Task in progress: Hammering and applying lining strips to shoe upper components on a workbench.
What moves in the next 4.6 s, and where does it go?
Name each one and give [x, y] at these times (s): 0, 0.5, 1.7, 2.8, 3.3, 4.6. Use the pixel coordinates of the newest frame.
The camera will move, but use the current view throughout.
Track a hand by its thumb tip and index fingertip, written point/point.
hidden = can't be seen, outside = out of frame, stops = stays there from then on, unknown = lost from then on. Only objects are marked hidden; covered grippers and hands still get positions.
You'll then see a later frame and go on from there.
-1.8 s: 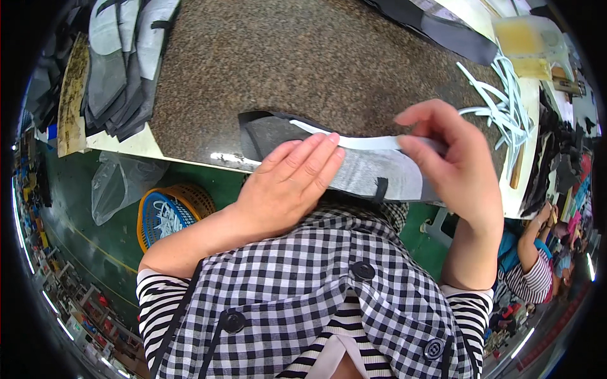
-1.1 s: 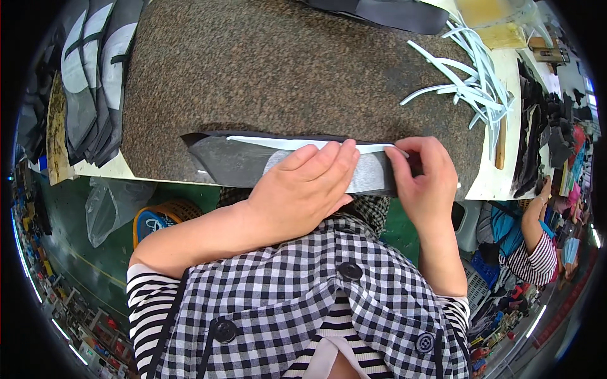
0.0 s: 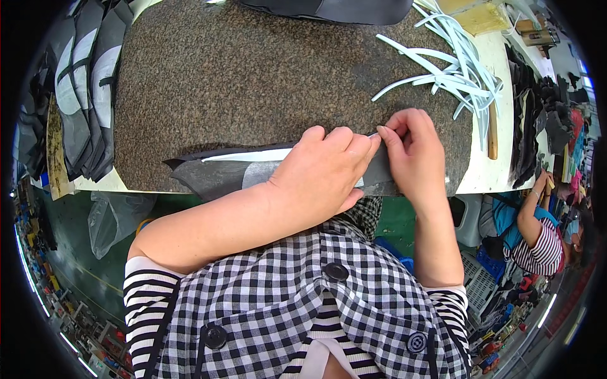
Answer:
black and gray shoe upper: [299, 171] [299, 170] [295, 179] [302, 175] [293, 138] [296, 155]
pale blue lining strip: [289, 153] [294, 144] [301, 158] [300, 150] [298, 140] hidden
left hand: [354, 192]/[376, 138] [285, 201]/[298, 166] [278, 171]/[288, 161] [279, 194]/[306, 166] [272, 188]/[294, 153] [307, 198]/[319, 154]
right hand: [384, 129]/[394, 128] [324, 199]/[313, 158] [327, 159]/[326, 148] [341, 194]/[319, 164] [327, 187]/[312, 156] [330, 191]/[323, 160]

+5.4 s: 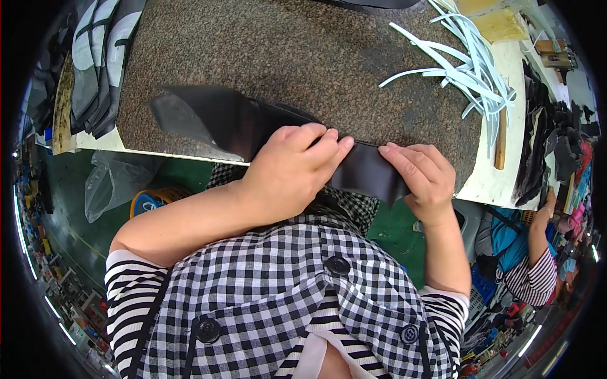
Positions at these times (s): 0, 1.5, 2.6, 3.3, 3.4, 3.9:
black and gray shoe upper: [294, 144] [290, 139] [361, 142] [358, 142] [356, 144] [360, 141]
left hand: [324, 168]/[348, 141] [283, 201]/[301, 183] [247, 120]/[253, 106] [204, 147]/[206, 131] [220, 188]/[220, 175] [231, 169]/[256, 123]
right hand: [399, 170]/[388, 146] [353, 202]/[417, 143] [312, 151]/[293, 118] [300, 157]/[262, 120] [296, 157]/[264, 118] [301, 164]/[286, 130]

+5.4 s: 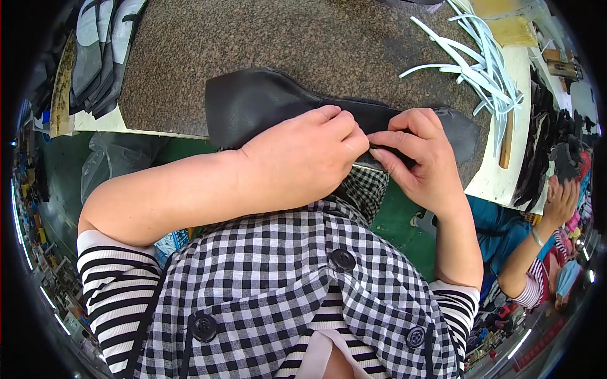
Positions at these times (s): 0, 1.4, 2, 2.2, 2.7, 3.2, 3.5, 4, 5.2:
black and gray shoe upper: [346, 123] [352, 117] [355, 124] [347, 120] [349, 122] outside stops
pale blue lining strip: hidden hidden hidden hidden hidden hidden hidden [548, 124] [444, 96]
left hand: [327, 171]/[346, 145] [349, 168]/[358, 147] [355, 170]/[366, 153] [352, 175]/[361, 157] [343, 169]/[359, 148] [421, 26]/[435, 15] [479, 91]/[482, 83] [519, 125]/[536, 101] unknown
right hand: [383, 151]/[383, 137] [381, 167]/[382, 139] [426, 148]/[437, 127] [393, 136]/[389, 118] [386, 124]/[384, 107] [502, 103]/[508, 97] [490, 97]/[496, 91] [560, 134]/[561, 122] [447, 98]/[434, 96]

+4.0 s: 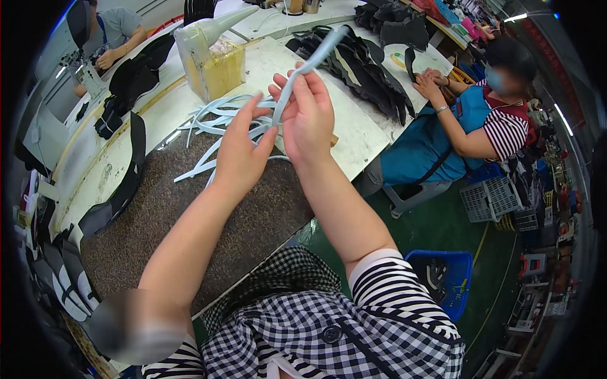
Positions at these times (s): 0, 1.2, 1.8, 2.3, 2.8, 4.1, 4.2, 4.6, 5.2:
black and gray shoe upper: [130, 182] [130, 182] [130, 182] [124, 188] [131, 184] [109, 226] stops
pale blue lining strip: [286, 93] [228, 196] [266, 224] [237, 224] [256, 207] [204, 276] [204, 281] stops
black and gray shoe upper: [63, 292] [55, 283] [236, 308] [217, 288] stops
left hand: [276, 133]/[262, 101] [65, 281]/[55, 297] [246, 324]/[223, 282] [144, 180]/[137, 168] [138, 168]/[131, 170] [212, 309]/[190, 292] stops
right hand: [298, 80]/[295, 68] [229, 196]/[227, 203] [271, 255]/[265, 229] [226, 233]/[232, 226] [249, 208]/[245, 213] [202, 277]/[210, 275] [203, 281]/[210, 278] [201, 284]/[207, 281] [203, 287]/[208, 284]

